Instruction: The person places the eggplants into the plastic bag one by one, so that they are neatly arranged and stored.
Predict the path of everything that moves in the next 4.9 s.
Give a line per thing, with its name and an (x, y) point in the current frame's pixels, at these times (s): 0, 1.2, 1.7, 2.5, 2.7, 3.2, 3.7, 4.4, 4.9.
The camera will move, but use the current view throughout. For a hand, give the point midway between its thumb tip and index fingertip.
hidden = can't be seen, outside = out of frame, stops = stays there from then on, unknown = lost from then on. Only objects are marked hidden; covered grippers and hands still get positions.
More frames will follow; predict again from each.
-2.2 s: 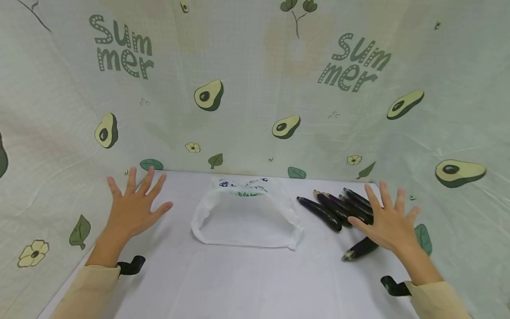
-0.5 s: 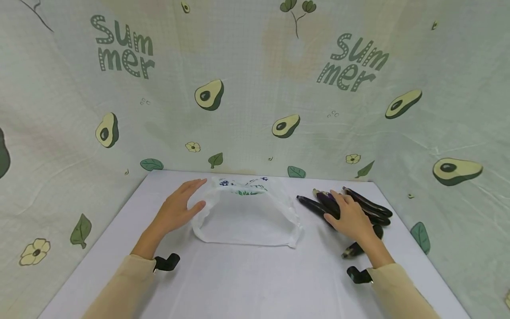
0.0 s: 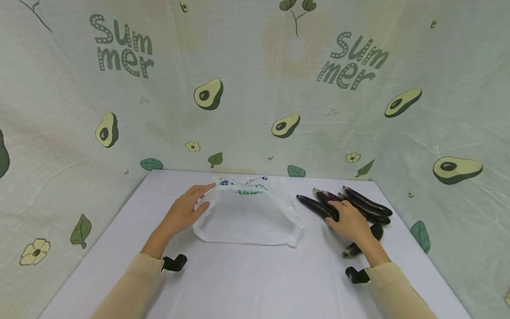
white plastic bag with printed lettering: (248, 211) (251, 212) (253, 214) (258, 210) stops
long dark eggplant: (319, 209) (319, 209) (320, 210) (336, 206) (335, 210) (322, 218) (305, 214) (294, 205) (290, 203)
left hand: (211, 196) (218, 203) (220, 209) (227, 199) (228, 198) (230, 197) (231, 198) stops
right hand: (332, 212) (330, 217) (328, 217) (350, 217) (349, 221) (335, 229) (317, 223) (303, 215) (298, 212)

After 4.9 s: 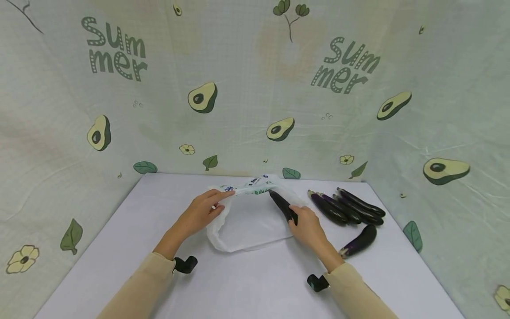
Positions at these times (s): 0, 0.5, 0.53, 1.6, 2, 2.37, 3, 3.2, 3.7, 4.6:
right hand: (293, 216) (290, 214) (290, 214) (294, 216) (322, 212) (338, 209) (338, 213) (338, 215) (335, 218) (343, 221)

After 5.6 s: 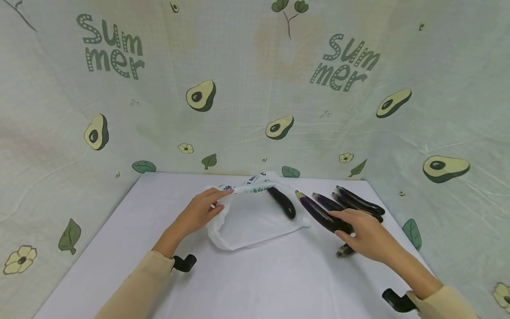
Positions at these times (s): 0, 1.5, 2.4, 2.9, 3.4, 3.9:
long purple eggplant with green stem: (323, 215) (294, 213) (286, 210) (281, 208) stops
right hand: (337, 226) (303, 222) (294, 218) (289, 216) (286, 216) (285, 214)

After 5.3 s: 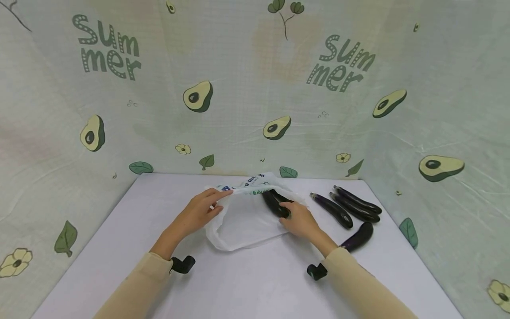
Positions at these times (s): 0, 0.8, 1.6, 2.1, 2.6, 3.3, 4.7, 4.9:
right hand: (282, 213) (322, 206) (343, 205) (346, 210) (344, 214) (343, 214) (352, 215) (352, 217)

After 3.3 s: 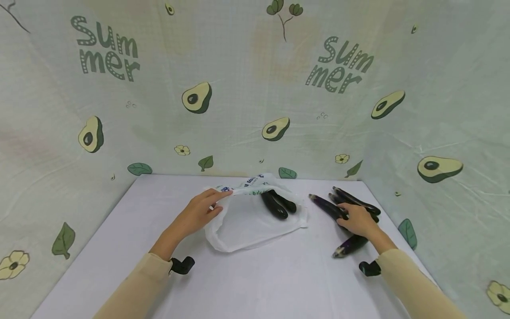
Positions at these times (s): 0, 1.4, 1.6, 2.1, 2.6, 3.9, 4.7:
long purple eggplant: (332, 209) (338, 207) (338, 208) (330, 213) (325, 217) (295, 214) (280, 211)
right hand: (342, 215) (351, 217) (351, 218) (344, 224) (338, 228) (306, 224) (288, 218)

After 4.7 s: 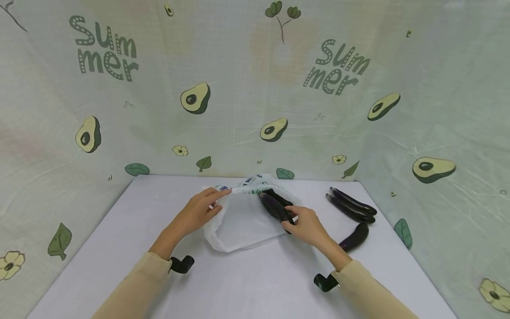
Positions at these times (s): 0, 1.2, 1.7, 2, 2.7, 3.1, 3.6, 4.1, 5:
long purple eggplant: (278, 211) (266, 210) (264, 207) stops
right hand: (286, 218) (271, 216) (268, 214) (271, 214) (267, 212) (283, 219) (325, 210) (356, 209) (362, 215)

